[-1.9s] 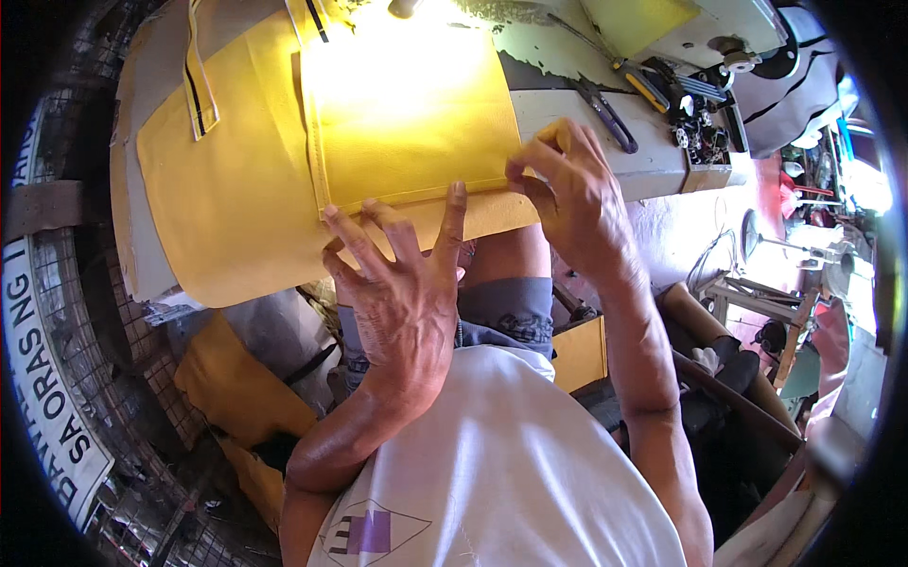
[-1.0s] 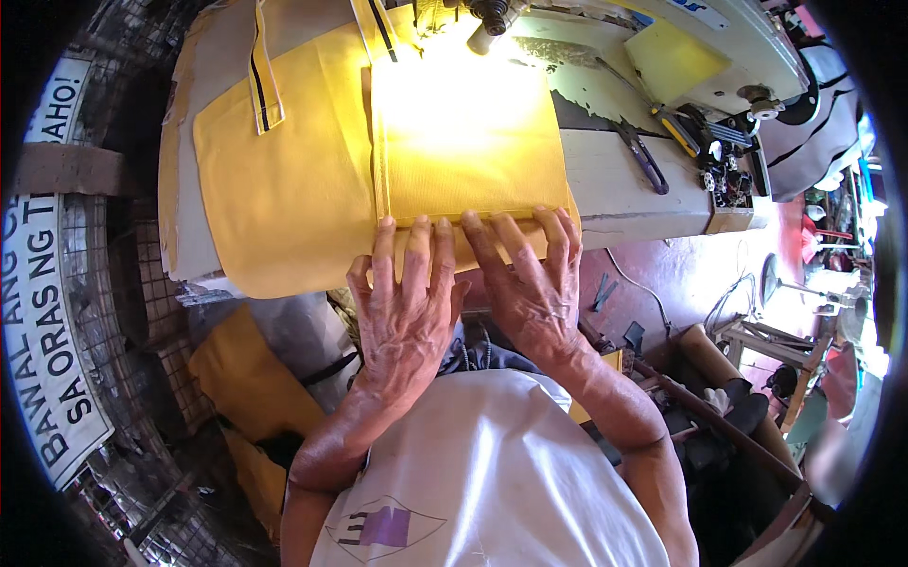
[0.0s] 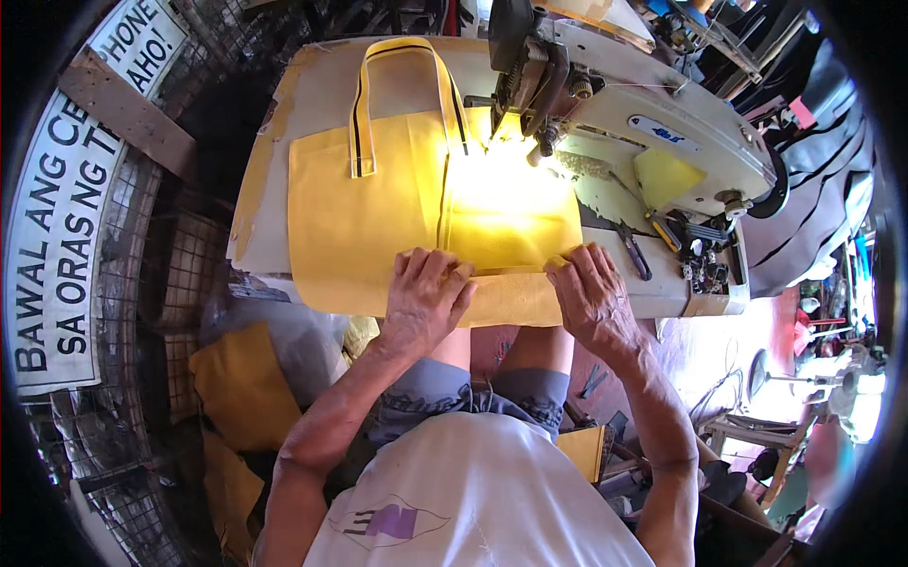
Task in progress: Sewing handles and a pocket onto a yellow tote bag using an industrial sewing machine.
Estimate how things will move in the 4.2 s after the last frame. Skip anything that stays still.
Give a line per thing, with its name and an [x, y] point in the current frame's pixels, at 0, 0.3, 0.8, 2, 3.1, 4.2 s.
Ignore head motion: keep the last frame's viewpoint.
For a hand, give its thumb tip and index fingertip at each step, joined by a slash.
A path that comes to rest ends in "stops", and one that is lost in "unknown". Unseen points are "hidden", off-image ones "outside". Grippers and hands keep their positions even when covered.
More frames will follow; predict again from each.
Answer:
yellow fabric pocket piece: [508, 213] [464, 276] [465, 228] [427, 237] [413, 246] [421, 230]
left hand: [465, 286]/[468, 268] [389, 249]/[385, 228] [466, 176]/[462, 166] [450, 200]/[453, 168] [365, 228]/[361, 201] [469, 229]/[478, 184]
right hand: [558, 286]/[554, 268] [548, 321]/[545, 293] [500, 269]/[502, 258] [483, 237]/[475, 199] [486, 239]/[482, 203] [483, 235]/[490, 201]

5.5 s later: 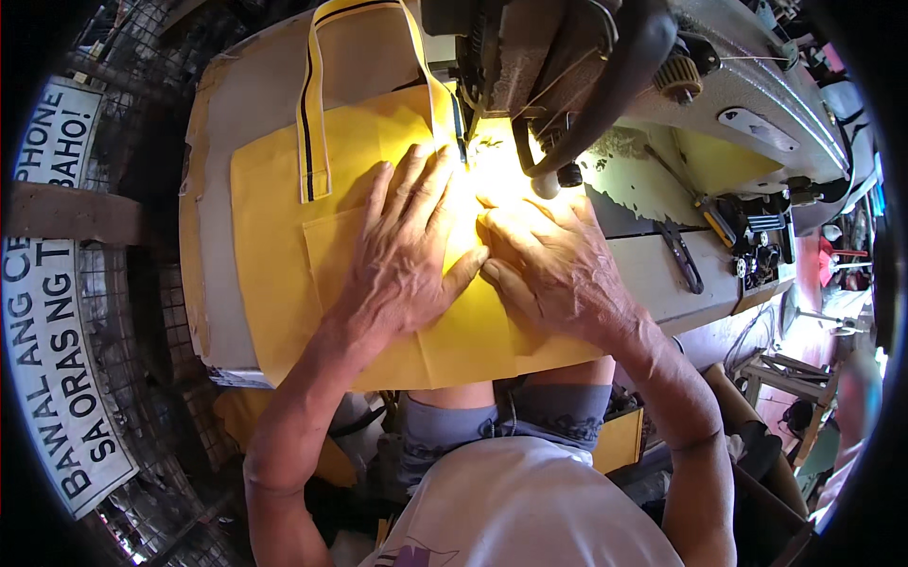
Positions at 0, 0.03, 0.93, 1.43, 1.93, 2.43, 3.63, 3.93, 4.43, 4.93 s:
yellow fabric pocket piece: [402, 283] [402, 283] [403, 273] [407, 262] [404, 264] [402, 255] [403, 266] [404, 265] [404, 254] [404, 268]
left hand: [476, 254]/[456, 175] [476, 251]/[457, 172] [479, 249]/[470, 190] [480, 248]/[462, 187] [477, 238]/[465, 171] [476, 237]/[463, 161] [477, 240]/[466, 171] [479, 239]/[469, 171] [475, 229]/[464, 165] [480, 247]/[467, 174]
right hand: [494, 271]/[491, 226] [494, 268]/[491, 223] [506, 233]/[500, 198] [502, 188]/[507, 181] [724, 238]/[750, 205] [730, 249]/[754, 220] unknown

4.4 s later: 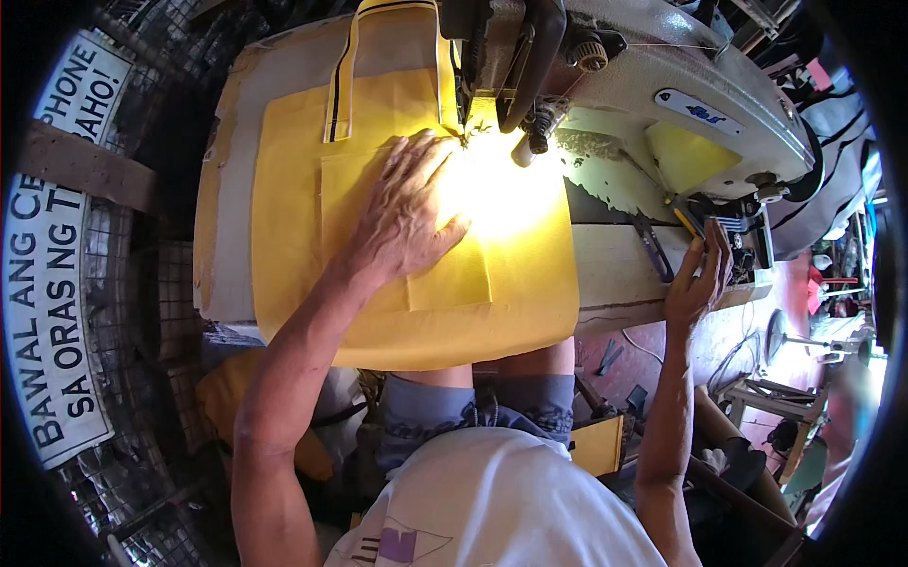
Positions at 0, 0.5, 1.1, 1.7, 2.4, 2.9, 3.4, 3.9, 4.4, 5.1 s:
left hand: [466, 211]/[461, 155] [470, 226]/[463, 162] [466, 216]/[461, 161] [443, 212]/[471, 194] [435, 183]/[485, 183] [454, 220]/[478, 208] [447, 283]/[473, 210] [356, 176]/[348, 141] [393, 176]/[396, 157] [466, 239]/[452, 181]
right hand: [702, 241]/[715, 218] [701, 242]/[709, 221] [540, 318]/[535, 296] [506, 304]/[479, 272] [491, 268]/[491, 254] [494, 301]/[485, 275] [497, 308]/[483, 279] [492, 310]/[482, 280] [490, 308]/[481, 283] [482, 326]/[479, 289]

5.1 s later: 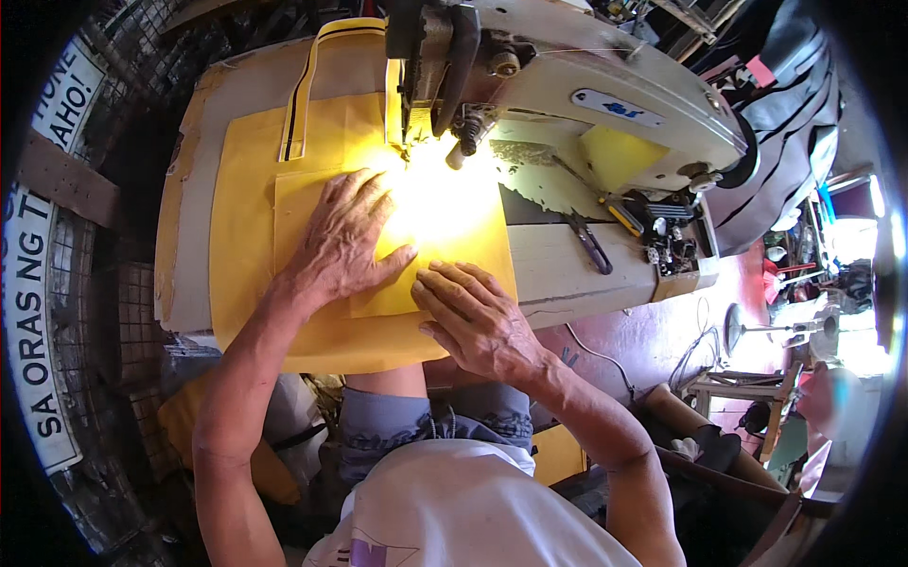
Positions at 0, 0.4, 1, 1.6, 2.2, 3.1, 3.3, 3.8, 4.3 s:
yellow tote bag panel with striped handle: [362, 234] [363, 225] [359, 218] stops
yellow fabric pocket piece: [348, 241] [347, 220] [343, 201] stops
left hand: [409, 245]/[395, 191] [410, 226]/[402, 166] [394, 228]/[389, 189] [358, 271]/[352, 232] [351, 259]/[350, 239] [330, 253]/[345, 235] [332, 251]/[350, 236] [375, 253]/[371, 243] [395, 252]/[397, 241]
right hand: [429, 327]/[423, 290] [427, 306]/[420, 261] [423, 267]/[419, 240] [419, 261]/[421, 241] [430, 258]/[422, 234] [442, 260]/[420, 230] [444, 260]/[420, 229] [440, 269]/[418, 240] [442, 277]/[434, 261]

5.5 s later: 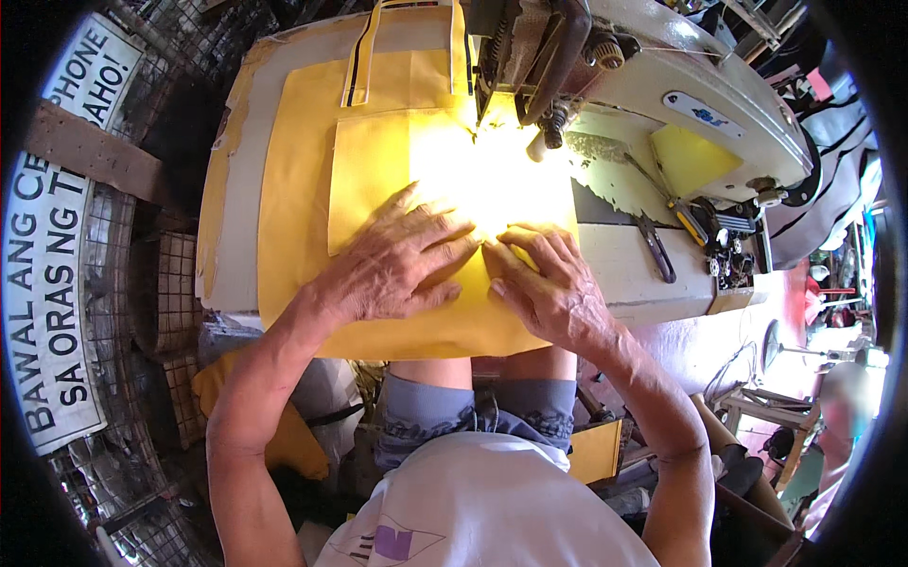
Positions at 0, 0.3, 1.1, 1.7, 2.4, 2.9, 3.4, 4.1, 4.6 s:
yellow tote bag panel with striped handle: [417, 201] [417, 182] [414, 146] [417, 146] [413, 145] [409, 162] [423, 210] stops
yellow fabric pocket piece: [407, 177] [405, 149] [405, 106] [405, 103] [403, 103] [386, 128] [405, 221] [413, 224] [402, 181]
left hand: [459, 282]/[474, 238] [459, 264]/[473, 211] [447, 203]/[465, 162] [447, 199]/[465, 151] [438, 198]/[463, 152] [463, 203]/[462, 145] [510, 228]/[471, 182] [462, 283]/[488, 263] [384, 212]/[401, 188]
right hand: [504, 288]/[496, 246] [503, 263]/[495, 221] [830, 135]/[832, 122] [809, 144]/[799, 116] [818, 150]/[814, 128] [811, 192]/[811, 189] [660, 261]/[666, 238] [532, 293]/[527, 279] [470, 170]/[452, 155]

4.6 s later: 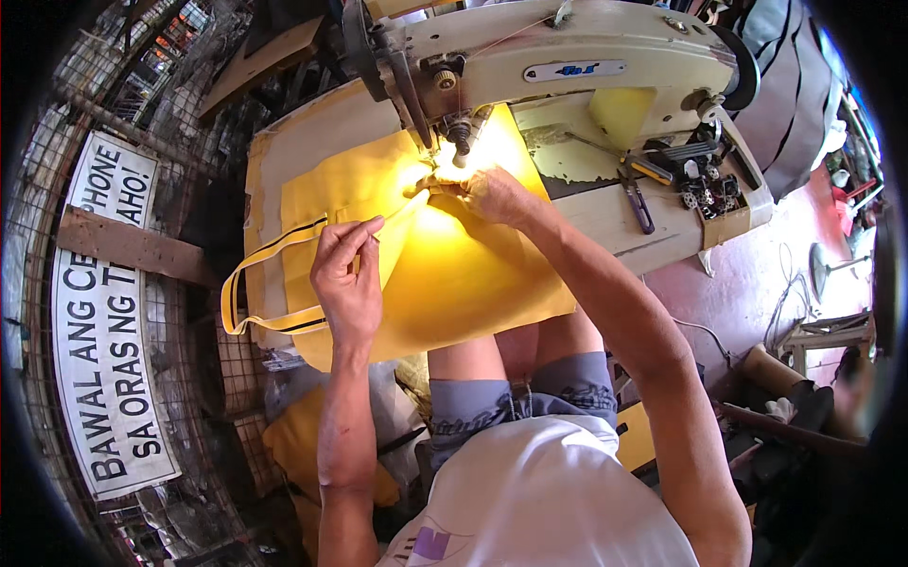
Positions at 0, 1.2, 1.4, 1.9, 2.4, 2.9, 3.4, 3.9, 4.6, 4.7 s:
yellow fabric pocket piece: [389, 215] [379, 220] [388, 226] [402, 248] [403, 246] [402, 248] [399, 247] [400, 244] [399, 233] [397, 221]
left hand: [375, 239]/[380, 218] [384, 235]/[379, 229] [414, 254]/[411, 243] [467, 298]/[466, 278] [479, 302]/[470, 287] [466, 307]/[466, 283] [450, 254]/[445, 233] [465, 274]/[450, 230] [457, 265]/[448, 226] [453, 253]/[444, 215]
right hand: [445, 192]/[428, 185] [407, 220]/[401, 213] [445, 211]/[433, 205] [503, 264]/[492, 251] [503, 261]/[496, 252] [500, 293]/[488, 277] [489, 290]/[475, 269] [501, 302]/[481, 276] [503, 284]/[477, 256] [502, 273]/[473, 244]

